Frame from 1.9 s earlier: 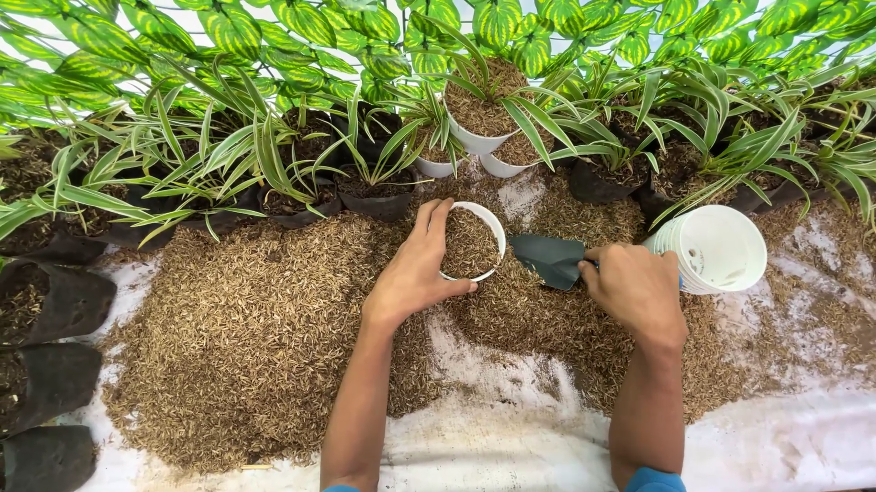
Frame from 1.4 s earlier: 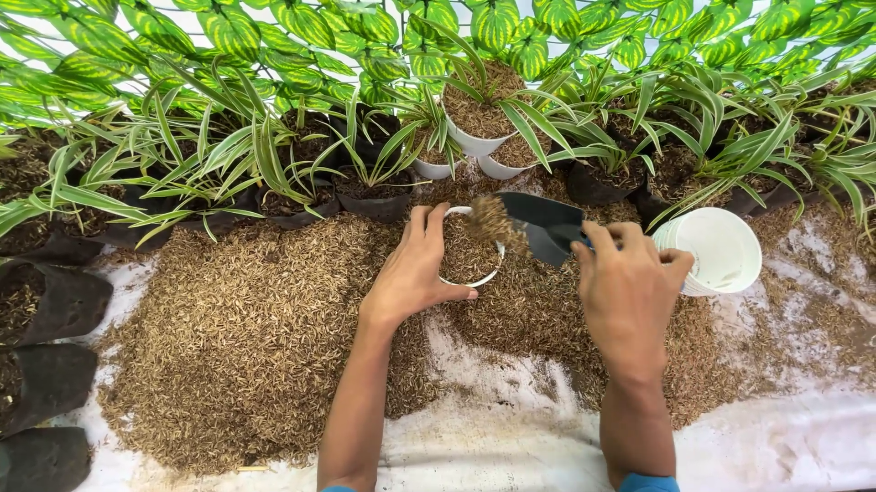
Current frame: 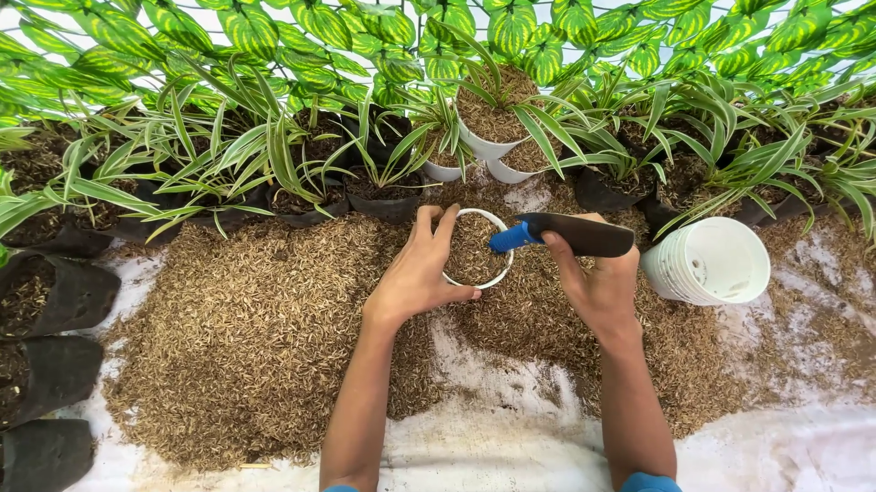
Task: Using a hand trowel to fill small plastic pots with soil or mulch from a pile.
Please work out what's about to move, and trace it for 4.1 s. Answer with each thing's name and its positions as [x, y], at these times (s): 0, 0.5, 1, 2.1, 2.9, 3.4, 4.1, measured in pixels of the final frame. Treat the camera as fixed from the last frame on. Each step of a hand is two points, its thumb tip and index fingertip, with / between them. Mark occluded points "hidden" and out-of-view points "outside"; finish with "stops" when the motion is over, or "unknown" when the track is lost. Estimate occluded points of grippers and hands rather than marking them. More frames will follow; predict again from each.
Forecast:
hand trowel with blue handle: [558, 234] [557, 236] [560, 230] [520, 251] [555, 247] [555, 239] [550, 250]
right hand: [553, 231]/[550, 226] [555, 238]/[551, 238] [552, 226]/[542, 227] [517, 252]/[503, 245] [543, 249]/[534, 245] [549, 232]/[537, 230] [544, 248]/[529, 245]

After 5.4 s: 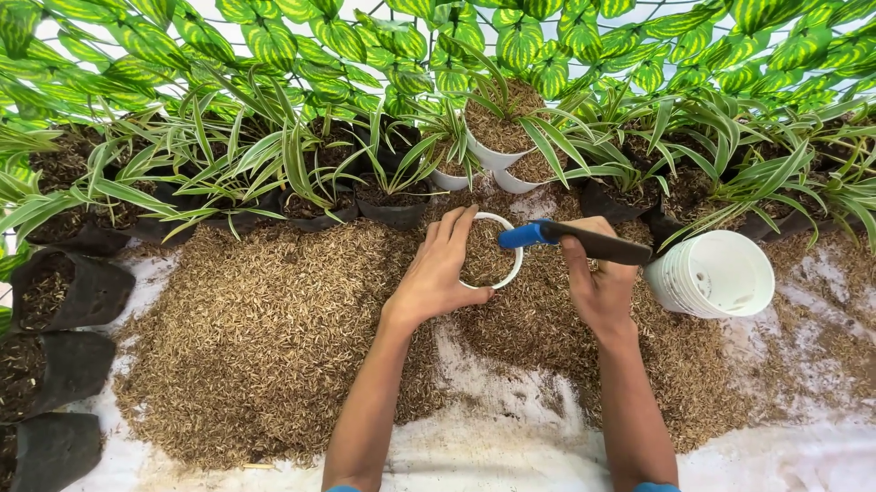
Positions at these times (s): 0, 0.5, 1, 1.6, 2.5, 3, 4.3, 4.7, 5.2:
hand trowel with blue handle: [568, 239] [574, 245] [569, 243] [574, 242] [559, 250] [545, 250] [583, 250] [561, 256] [582, 234]
right hand: [569, 235]/[554, 240] [571, 240]/[559, 236] [565, 237]/[555, 235] [571, 237]/[559, 235] [553, 245]/[544, 241] [534, 246]/[525, 241] [572, 239]/[554, 251] [550, 251]/[537, 257] [549, 240]/[543, 248]

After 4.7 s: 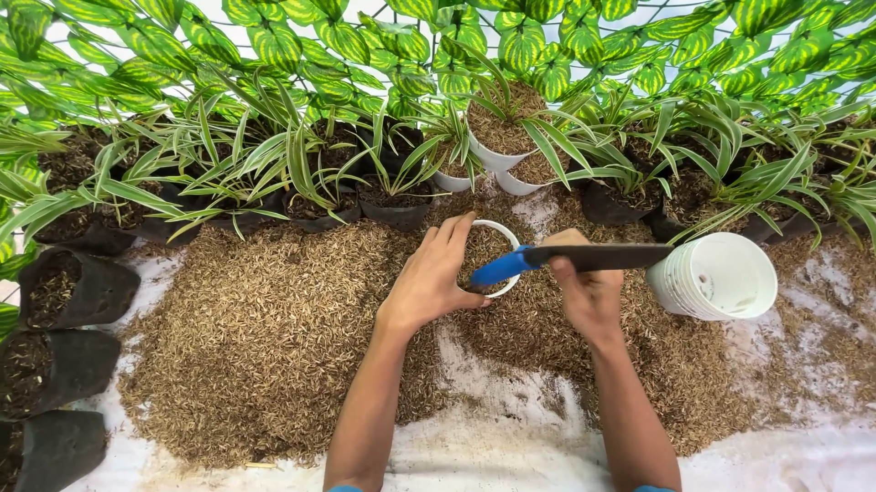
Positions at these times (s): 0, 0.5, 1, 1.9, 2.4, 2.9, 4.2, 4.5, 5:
white plastic pot of mulch: [483, 258] [482, 263] [473, 281] [470, 292] [447, 243] [440, 233] [441, 232] [439, 219] [439, 220]
hand trowel with blue handle: [563, 258] [583, 236] [570, 236] [500, 220] [599, 293] [455, 411] [534, 352] [517, 362] [449, 376]
left hand: [480, 308]/[471, 217] [485, 312]/[470, 224] [465, 336]/[468, 237] [443, 345]/[477, 250] [451, 302]/[431, 198] [453, 283]/[421, 185] [452, 284]/[422, 186] [459, 269]/[409, 173] [460, 269]/[412, 175]
right hand: [552, 253]/[538, 259] [551, 242]/[544, 249] [579, 240]/[576, 238] [520, 223]/[508, 221] [632, 307]/[636, 287] [472, 456]/[464, 413] [549, 386]/[538, 350] [526, 383]/[514, 353] [462, 406]/[453, 372]

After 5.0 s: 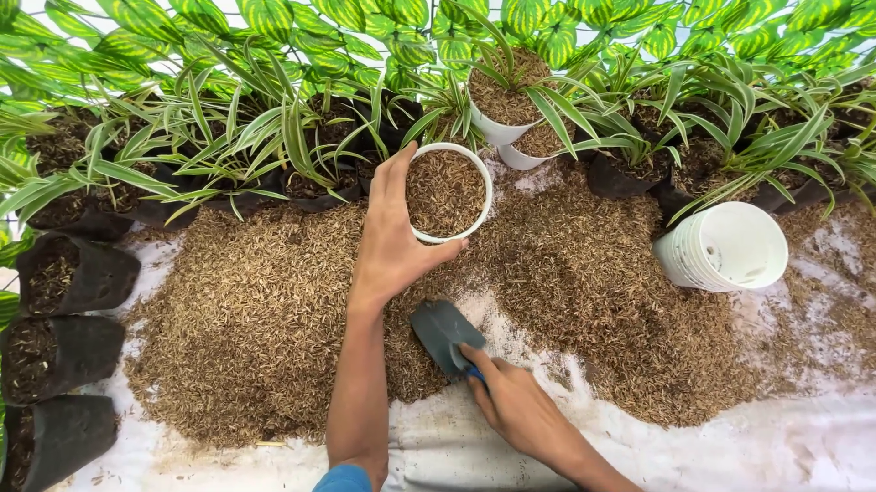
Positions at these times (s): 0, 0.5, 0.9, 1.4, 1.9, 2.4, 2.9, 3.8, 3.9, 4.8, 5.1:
white plastic pot of mulch: [443, 193] [435, 191] [426, 180] [427, 184] [429, 186] [428, 186] [430, 186] [434, 190] [435, 190] [426, 190] [421, 191]
hand trowel with blue handle: [457, 351] [478, 281] [464, 258] [461, 251] [503, 227] [499, 249] [470, 276] [489, 435] [462, 415] [476, 428] [437, 406]
left hand: [466, 243]/[414, 146] [460, 240]/[405, 144] [452, 232]/[384, 130] [452, 235]/[389, 136] [452, 239]/[394, 140] [450, 239]/[393, 140] [450, 238]/[395, 140] [459, 237]/[401, 144] [460, 237]/[402, 144] [460, 236]/[392, 145] [451, 240]/[383, 144]
right hand: [471, 381]/[460, 348] [480, 309]/[479, 276] [474, 258]/[460, 245] [472, 254]/[461, 237] [510, 240]/[501, 222] [507, 265]/[500, 244] [474, 302]/[468, 287] [524, 460]/[504, 434] [485, 434]/[466, 405] [510, 455]/[487, 425] [459, 440]/[449, 403]

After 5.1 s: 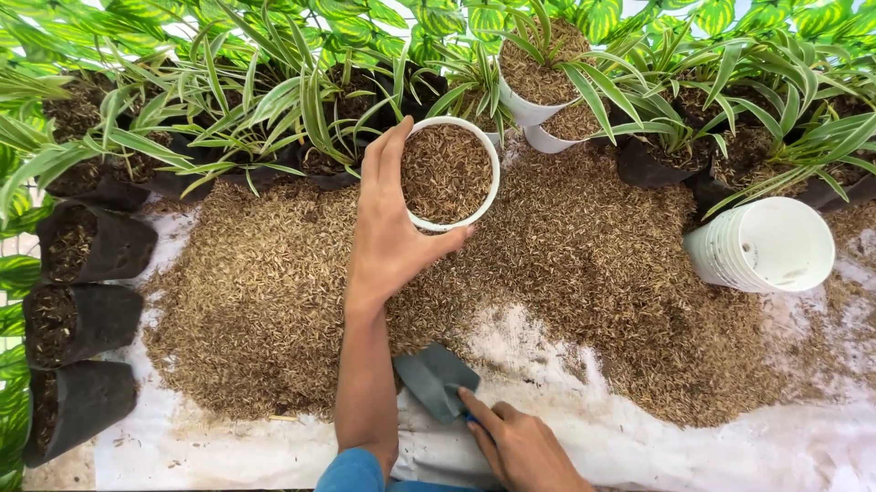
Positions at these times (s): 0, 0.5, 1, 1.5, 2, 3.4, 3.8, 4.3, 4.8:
white plastic pot of mulch: [446, 174] [451, 175] [461, 178] [464, 180] [448, 174] [446, 172] [450, 175] [455, 186] [454, 207]
hand trowel with blue handle: [449, 392] [458, 387] [451, 365] [449, 320] [486, 364] [469, 270] [490, 226] [529, 220] [498, 288]
left hand: [475, 227]/[408, 121] [482, 225]/[417, 122] [485, 232]/[430, 125] [483, 234]/[433, 128] [474, 228]/[416, 124] [470, 222]/[410, 122] [471, 225]/[418, 125] [469, 242]/[426, 131] [461, 266]/[436, 153]
right hand: [470, 428]/[461, 390] [474, 429]/[469, 387] [458, 395]/[457, 352] [450, 338]/[454, 302] [509, 404]/[489, 363] [472, 282]/[466, 250] [499, 237]/[480, 236] [535, 234]/[519, 222] [502, 312]/[486, 287]

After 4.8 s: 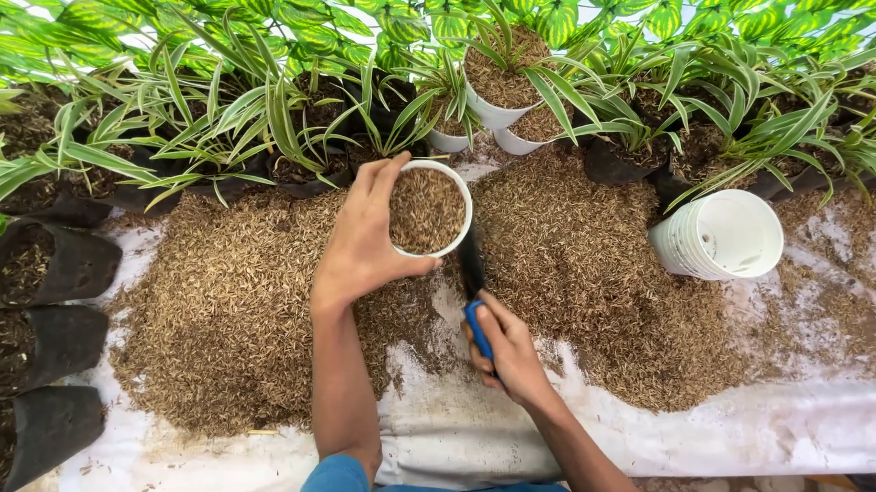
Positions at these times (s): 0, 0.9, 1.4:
white plastic pot of mulch: [426, 209] [458, 243] [454, 247]
hand trowel with blue handle: [474, 287] [527, 328] [517, 359]
left hand: [436, 267]/[406, 157] [464, 298]/[452, 200] [399, 181]/[384, 173]
right hand: [478, 310]/[462, 286] [541, 363]/[523, 334] [551, 385]/[555, 365]

